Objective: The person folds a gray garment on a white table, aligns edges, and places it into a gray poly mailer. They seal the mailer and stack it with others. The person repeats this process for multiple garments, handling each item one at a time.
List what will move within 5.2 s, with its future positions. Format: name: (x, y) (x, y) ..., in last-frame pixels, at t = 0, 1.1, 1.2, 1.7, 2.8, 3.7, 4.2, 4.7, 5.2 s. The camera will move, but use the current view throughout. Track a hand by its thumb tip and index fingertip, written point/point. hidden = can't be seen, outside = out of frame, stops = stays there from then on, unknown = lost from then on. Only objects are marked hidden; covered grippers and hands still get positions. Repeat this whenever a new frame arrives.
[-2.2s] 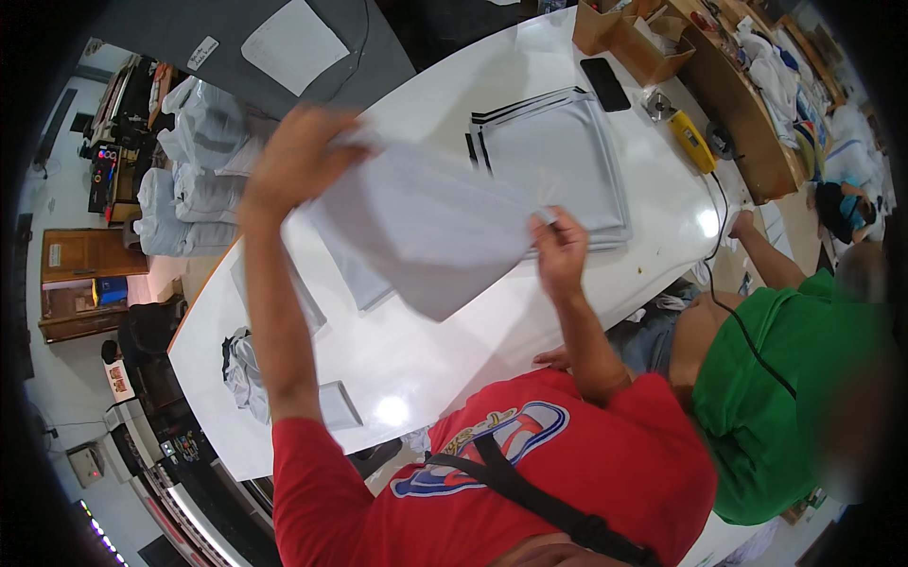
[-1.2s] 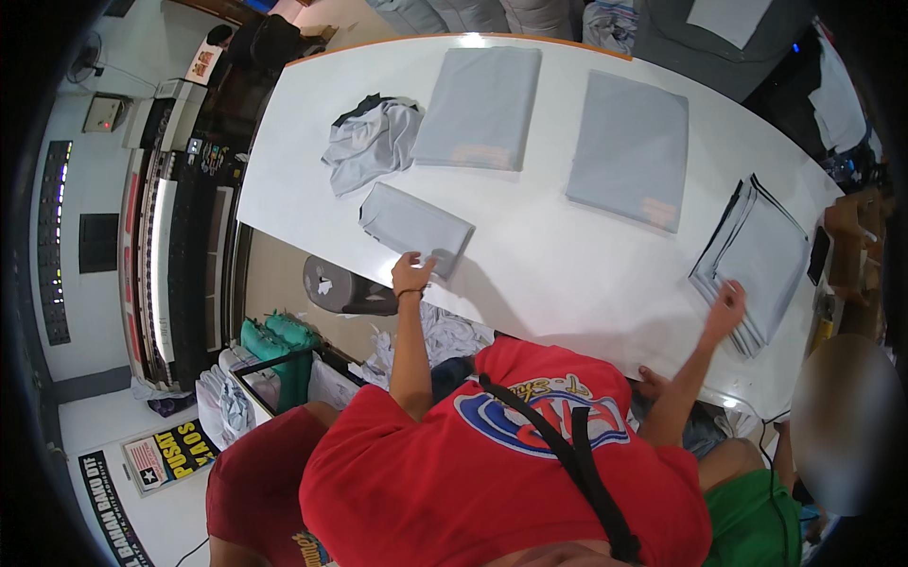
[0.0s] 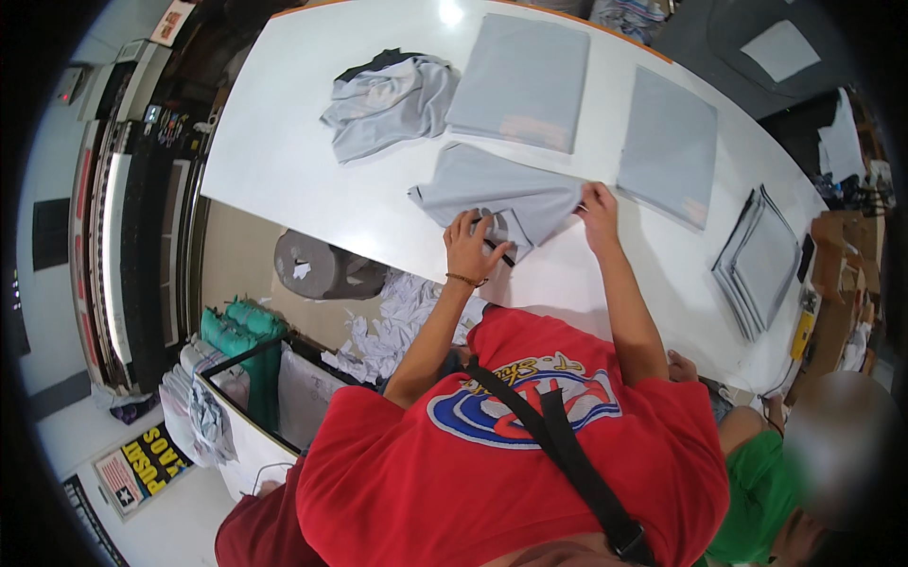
gray shorts with black trim: (497, 198) (616, 247) (618, 245) (692, 185) (608, 235) (606, 245) (597, 246) (598, 235) (596, 234)
left hand: (506, 245)/(490, 215) (591, 308)/(601, 284) (589, 301)/(597, 277) (585, 112)/(585, 111) (516, 193)/(513, 186) (547, 324)/(550, 319) (531, 194)/(525, 185) (537, 175)/(534, 161) (542, 178)/(547, 170)
right hand: (585, 186)/(579, 190) (668, 283)/(666, 276) (671, 275)/(669, 270) (762, 182)/(751, 187) (649, 212)/(654, 209) (631, 306)/(635, 300) (610, 191)/(611, 190) (549, 167)/(548, 157) (568, 178)/(570, 176)

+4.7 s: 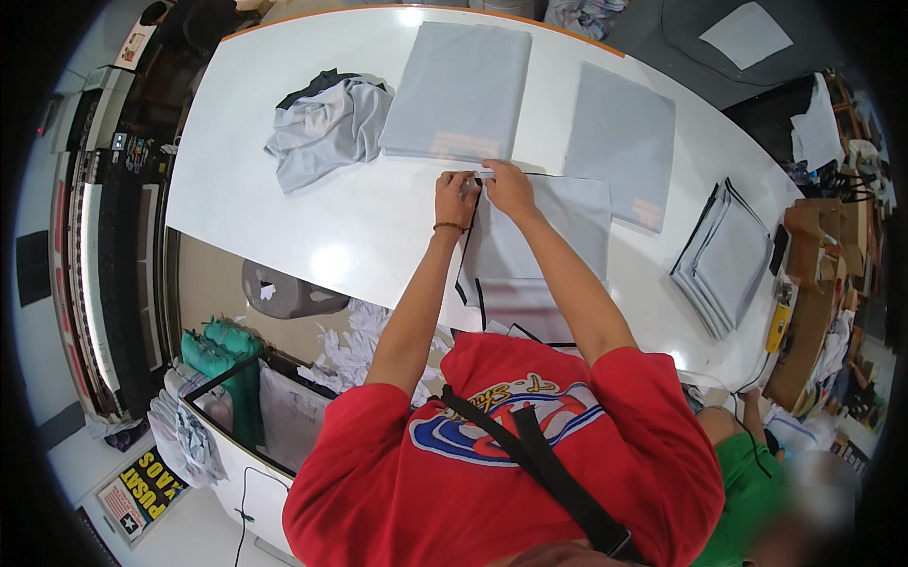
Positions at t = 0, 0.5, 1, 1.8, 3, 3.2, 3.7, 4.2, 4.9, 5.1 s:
gray shorts with black trim: (539, 248) (536, 250) (537, 251) (537, 252) (537, 251) (537, 250) (536, 250) (564, 245) (687, 224) (738, 348)
left hand: (476, 189)/(472, 174) (481, 192)/(485, 183) (504, 207)/(496, 191) (494, 197)/(493, 188) (490, 199)/(492, 184) (491, 190)/(493, 184) (487, 179)/(486, 180) (438, 138)/(443, 143) outside (66, 148)/(104, 121)
right hand: (487, 179)/(486, 169) (507, 190)/(509, 188) (512, 197)/(512, 189) (505, 196)/(505, 174) (500, 189)/(503, 170) (501, 191)/(502, 172) (555, 224)/(562, 222) (694, 276)/(698, 263) (849, 306)/(852, 299) (849, 361)/(855, 354)

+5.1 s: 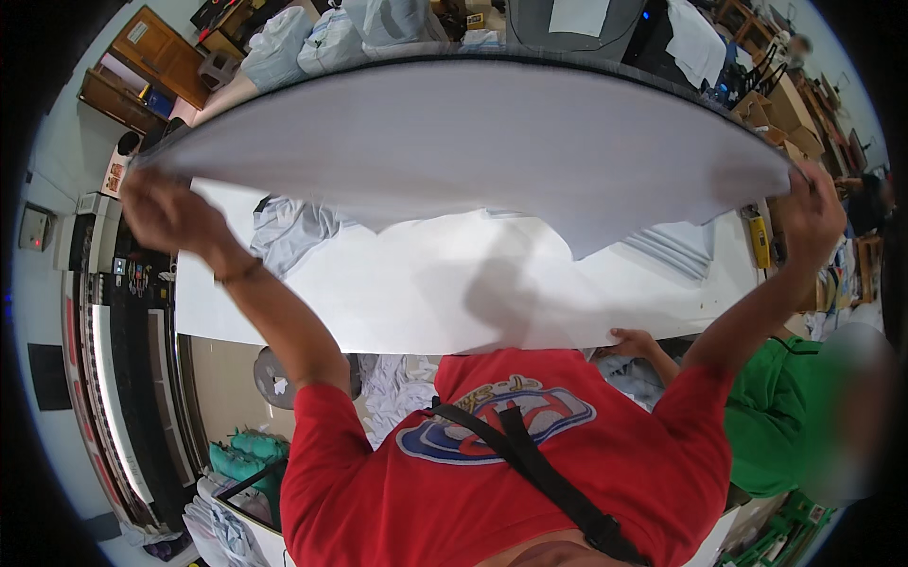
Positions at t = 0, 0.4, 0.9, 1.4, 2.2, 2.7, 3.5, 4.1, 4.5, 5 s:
gray shorts with black trim: (482, 142) (482, 158) (491, 90) (506, 227) (512, 245) (513, 251) (518, 281) (530, 277) (522, 284) (539, 252)
left hand: (139, 171)/(160, 166) (199, 96)/(208, 99) (192, 90)/(212, 88) (330, 285)/(337, 292) (397, 205)/(391, 202) (431, 295)/(441, 280) (399, 218)/(399, 214) (537, 298)/(534, 316) (534, 312)/(518, 317) (457, 258)/(460, 250)
right hand: (794, 171)/(795, 162) (766, 129)/(765, 127) (780, 127)/(775, 123) (691, 294)/(688, 290) (622, 207)/(633, 207) (586, 298)/(585, 281) (645, 246)/(653, 241) (537, 315)/(540, 308) (531, 228)/(535, 212) (606, 239)/(606, 234)

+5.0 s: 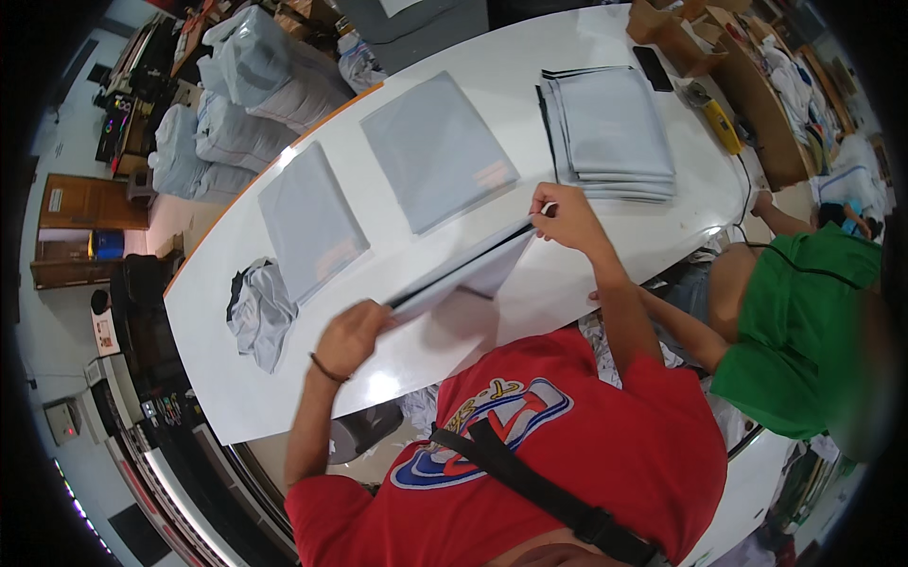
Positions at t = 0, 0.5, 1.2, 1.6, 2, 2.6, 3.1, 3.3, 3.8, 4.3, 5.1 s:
gray shorts with black trim: (468, 269) (547, 110) (621, 119) (612, 130) (614, 115) (496, 138) (492, 250) stops
left hand: (387, 321)/(384, 314) (415, 78)/(423, 69) (625, 58)/(631, 47) (560, 175)/(555, 179) (591, 146)/(604, 162) (400, 146)/(409, 146) (472, 317)/(466, 329) (450, 286)/(439, 287) (427, 230)/(418, 228) (425, 261)/(420, 257) (466, 312)/(460, 308)
right hand: (538, 218)/(536, 212) (642, 143)/(647, 129) (666, 161)/(666, 167) (665, 172)/(665, 179) (665, 122)/(666, 131) (601, 117)/(602, 127) (562, 275)/(573, 275) (542, 235)/(553, 226) (519, 178)/(525, 173) (486, 285)/(484, 281) (479, 303)/(473, 296)

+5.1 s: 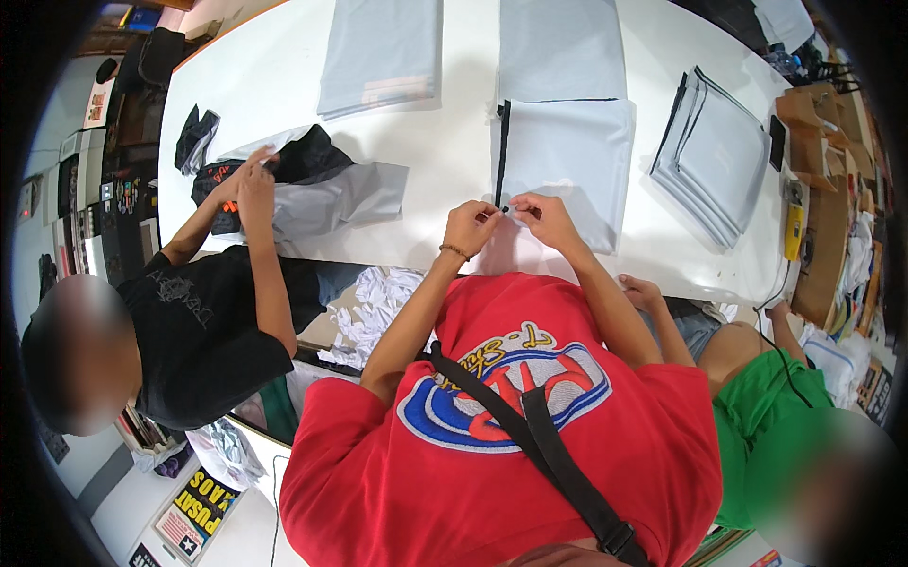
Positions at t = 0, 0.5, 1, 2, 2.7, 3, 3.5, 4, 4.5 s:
gray shorts with black trim: (563, 173) (563, 175) (563, 172) (554, 177) (554, 168) (564, 170) (592, 199) (653, 16) (592, 21)
left hand: (500, 218)/(495, 210) (493, 227)/(492, 227) (488, 223)/(488, 232) (510, 218)/(512, 220) (501, 228)/(503, 234) (508, 219)/(484, 219) (497, 195)/(486, 196) outside (497, 82)/(488, 80)
right hand: (517, 216)/(515, 206) (513, 225)/(513, 211) (605, 218)/(625, 207) (529, 230)/(533, 224) (553, 233)/(554, 227) (603, 239)/(623, 230) (646, 230)/(640, 239) (712, 63)/(701, 69) (612, 109)/(615, 117)

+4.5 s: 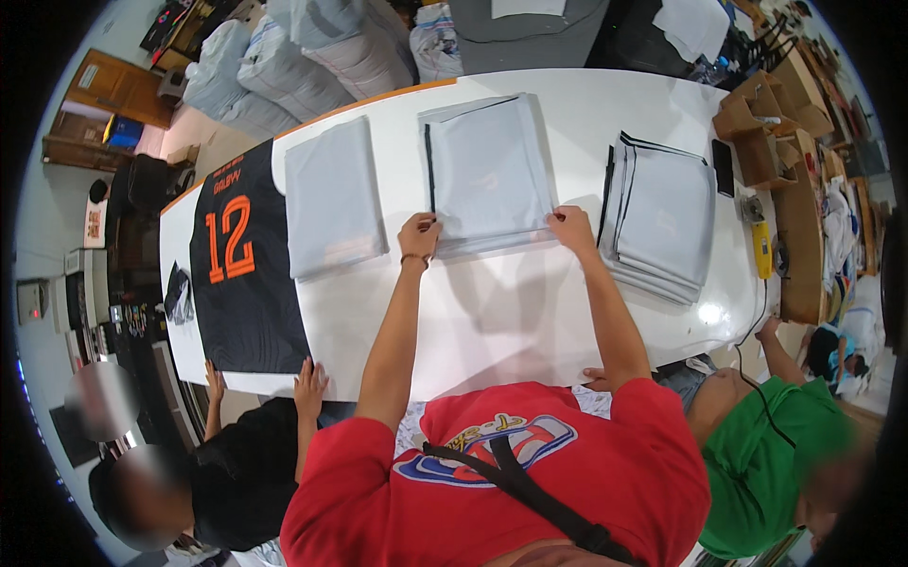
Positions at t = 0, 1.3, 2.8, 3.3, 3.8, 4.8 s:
folded gray shorts with black trim: (667, 213) (667, 213) (599, 188) (484, 140) (489, 182) (489, 182)
gray shorts with black trim: (487, 169) (556, 232) (556, 232) (556, 232) hidden hidden
left hand: (439, 218)/(432, 216) (586, 263)/(583, 263) (499, 99)/(499, 99) (406, 193)/(410, 190) (498, 271)/(496, 269) (606, 285)/(602, 285)
right hand: (550, 212)/(556, 217) (697, 268)/(707, 270) (715, 146)/(719, 144) (563, 187)/(566, 185) (656, 284)/(660, 280) (686, 265)/(691, 263)

